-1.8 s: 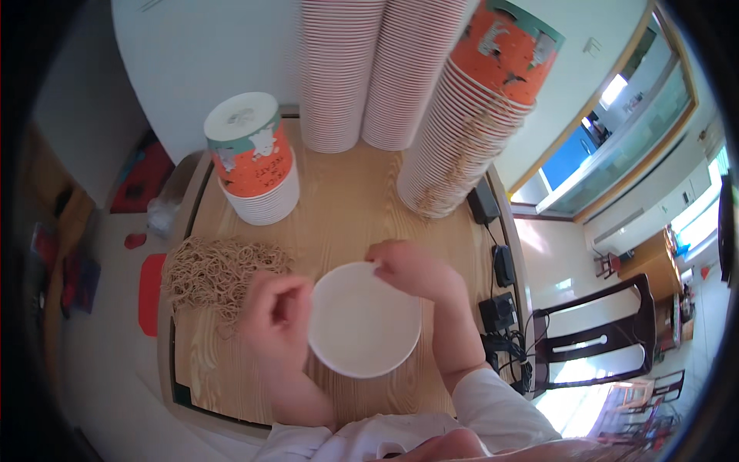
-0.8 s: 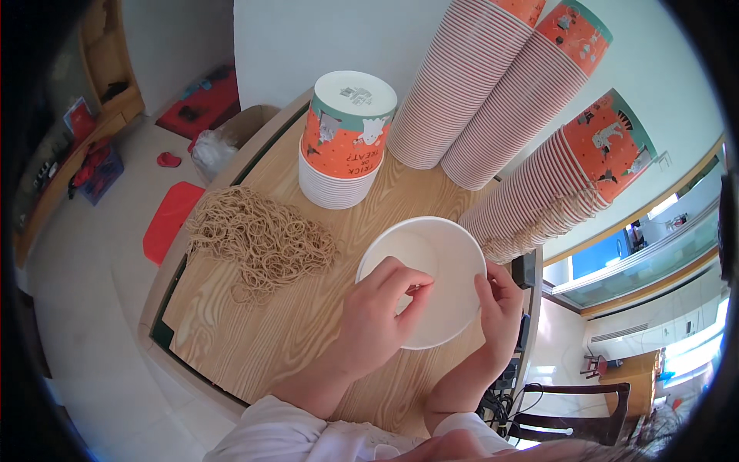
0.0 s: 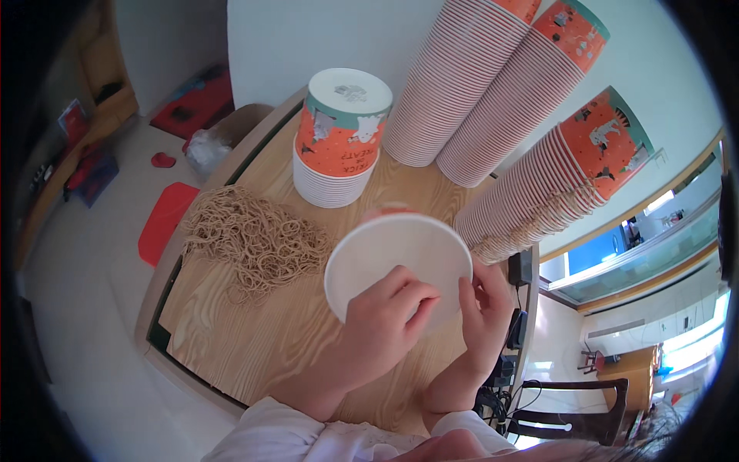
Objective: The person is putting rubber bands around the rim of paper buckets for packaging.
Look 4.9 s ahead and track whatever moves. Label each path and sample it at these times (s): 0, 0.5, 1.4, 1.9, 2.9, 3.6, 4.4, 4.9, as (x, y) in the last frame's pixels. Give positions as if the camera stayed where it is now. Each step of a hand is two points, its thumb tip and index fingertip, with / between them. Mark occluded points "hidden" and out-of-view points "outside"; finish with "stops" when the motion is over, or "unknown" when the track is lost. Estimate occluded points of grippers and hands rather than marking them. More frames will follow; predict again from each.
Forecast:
orange paper bucket with white inside: (396, 273) (368, 284) (379, 296) (376, 300) (382, 307) (382, 307) (382, 307) (379, 295)
piece of tan twine: hidden hidden hidden hidden (436, 288) (447, 299) (408, 297) (348, 286)
left hand: (429, 302)/(434, 297) (430, 291)/(429, 283) (436, 295)/(438, 286) (436, 292)/(433, 289) (431, 290)/(424, 289) (441, 305)/(438, 300) (432, 294)/(427, 289) (426, 290)/(420, 287)
right hand: (461, 282)/(467, 259) (434, 312)/(440, 268) (454, 300)/(460, 266) (449, 304)/(452, 273) (441, 298)/(443, 278) (452, 303)/(457, 298) (440, 329)/(448, 281) (444, 290)/(449, 266)

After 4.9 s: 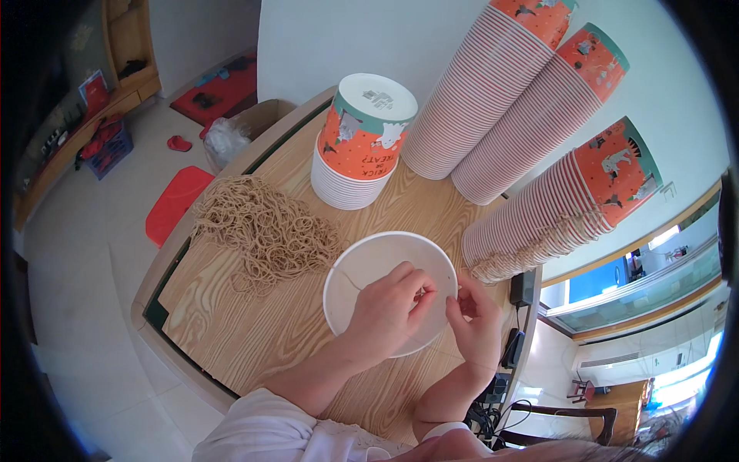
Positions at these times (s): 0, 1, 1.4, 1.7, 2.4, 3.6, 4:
orange paper bucket with white inside: (390, 293) (378, 299) stops

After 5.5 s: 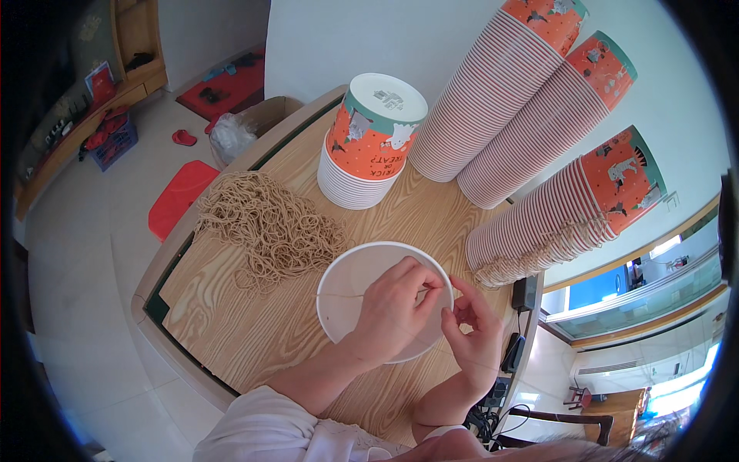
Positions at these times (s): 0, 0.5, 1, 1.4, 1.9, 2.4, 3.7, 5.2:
orange paper bucket with white inside: (385, 301) (384, 302) (386, 288) (427, 260) (432, 267) (384, 274) (379, 343) (397, 394)
piece of tan twine: (357, 296) (357, 296) (361, 297) (394, 298) (434, 297) (424, 296) (381, 326) (426, 336)
left hand: (436, 292)/(434, 284) (436, 291)/(434, 283) (442, 285)/(439, 283) (429, 274)/(425, 287) (432, 285)/(424, 297) (431, 296)/(426, 285) outside (427, 332)/(426, 336)
right hand: (445, 314)/(454, 281) (446, 314)/(454, 281) (444, 310)/(453, 279) (427, 315)/(435, 284) (440, 307)/(448, 293) (446, 297)/(448, 294) (430, 319)/(433, 318) (445, 316)/(447, 305)

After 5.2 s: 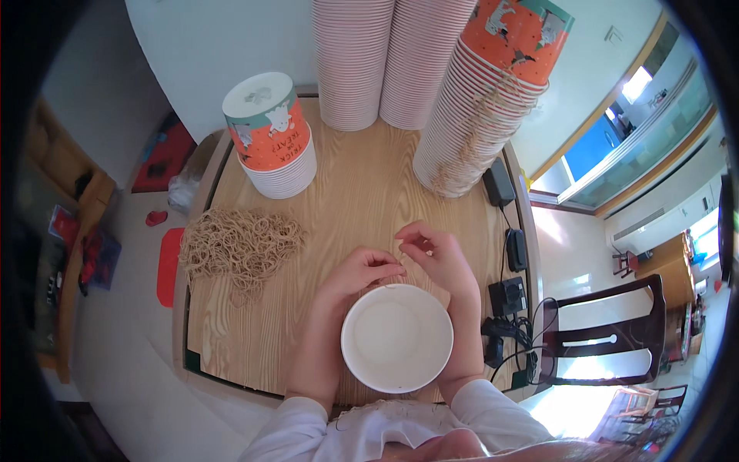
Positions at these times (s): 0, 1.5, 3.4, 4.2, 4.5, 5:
orange paper bucket with white inside: (397, 338) (403, 317) (402, 309) (400, 304) (401, 306) (404, 325)
piece of tan twine: (398, 274) (394, 264) (400, 252) (394, 251) (394, 252) (398, 265)
left hand: (399, 270)/(403, 273) (397, 255)/(399, 260) (395, 256)/(401, 249) (386, 242)/(386, 246) (386, 243)/(386, 251) (392, 259)/(392, 262)
right hand: (403, 247)/(400, 237) (404, 245)/(400, 246) (400, 238)/(402, 243) (396, 250)/(401, 248) (395, 249)/(399, 247) (408, 264)/(406, 258)

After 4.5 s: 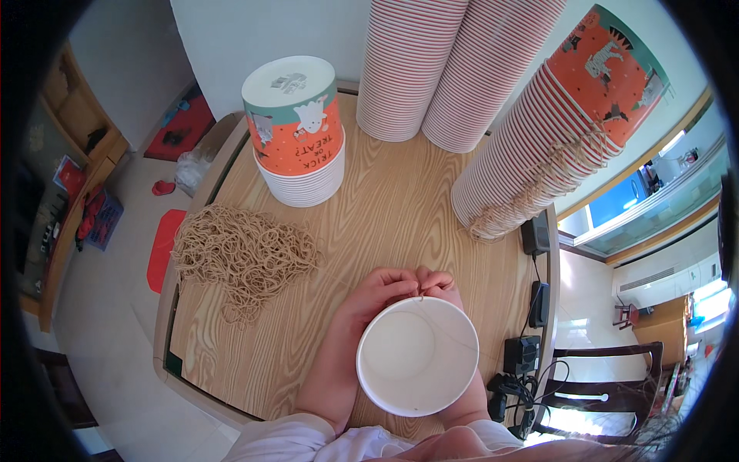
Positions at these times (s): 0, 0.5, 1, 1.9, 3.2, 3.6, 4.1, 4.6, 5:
orange paper bucket with white inside: (417, 356) (416, 378) (419, 373) (418, 371) (415, 378) (414, 382) (413, 378) (415, 376) (409, 381)
piece of tan twine: (420, 296) (422, 312) (418, 311) (423, 310) (418, 320) (419, 321) (424, 315) (429, 316) (415, 319)
left hand: (414, 284)/(411, 293) (417, 304)/(416, 307) (419, 286)/(424, 300) (418, 301)/(422, 298) (407, 305)/(414, 293) (407, 317)/(411, 313) (419, 310)/(417, 307) (420, 306)/(421, 303) (412, 312)/(416, 303)
right hand: (420, 290)/(426, 290) (434, 313)/(433, 305) (412, 311)/(421, 303) (419, 308)/(427, 289) (443, 265)/(443, 265) (418, 301)/(419, 287) (412, 319)/(416, 301) (419, 314)/(421, 303) (420, 320)/(416, 308)

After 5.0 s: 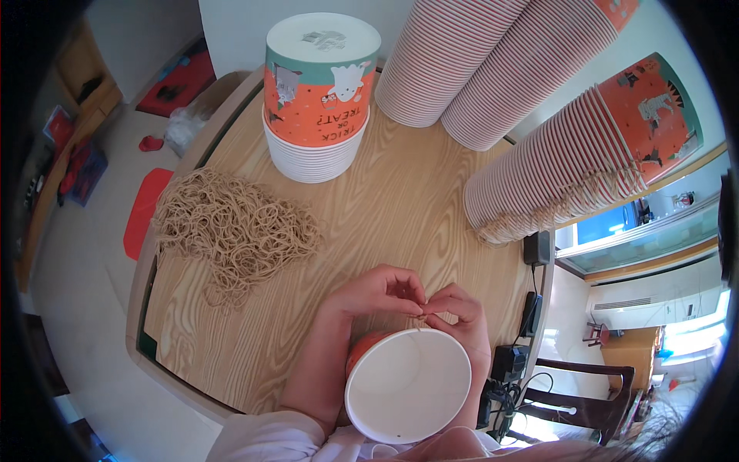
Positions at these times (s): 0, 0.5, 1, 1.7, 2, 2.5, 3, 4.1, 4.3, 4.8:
orange paper bucket with white inside: (408, 385) (407, 385) (405, 384) (374, 446) (365, 445) (369, 450) (412, 376) (480, 392) stops
piece of tan twine: (419, 320) (425, 317) (421, 321) (391, 391) (381, 389) (389, 386) (407, 354) (378, 389) (405, 389) (421, 412)
left hand: (417, 313)/(421, 303) (417, 313)/(418, 309) (416, 314)/(417, 311) (372, 384)/(380, 381) (372, 371)/(376, 367) (365, 368)/(368, 364) (290, 358)/(313, 347) (315, 372)/(325, 356) (367, 417)/(403, 387) (409, 403)/(418, 390)
right hand: (423, 322)/(422, 309) (428, 316)/(432, 305) (423, 326)/(426, 311) (411, 404)/(409, 399) (402, 412)/(398, 404) (411, 419)/(405, 411) (451, 367)/(465, 341) (434, 422)/(433, 410) (403, 409)/(408, 400) (447, 418)/(445, 406)

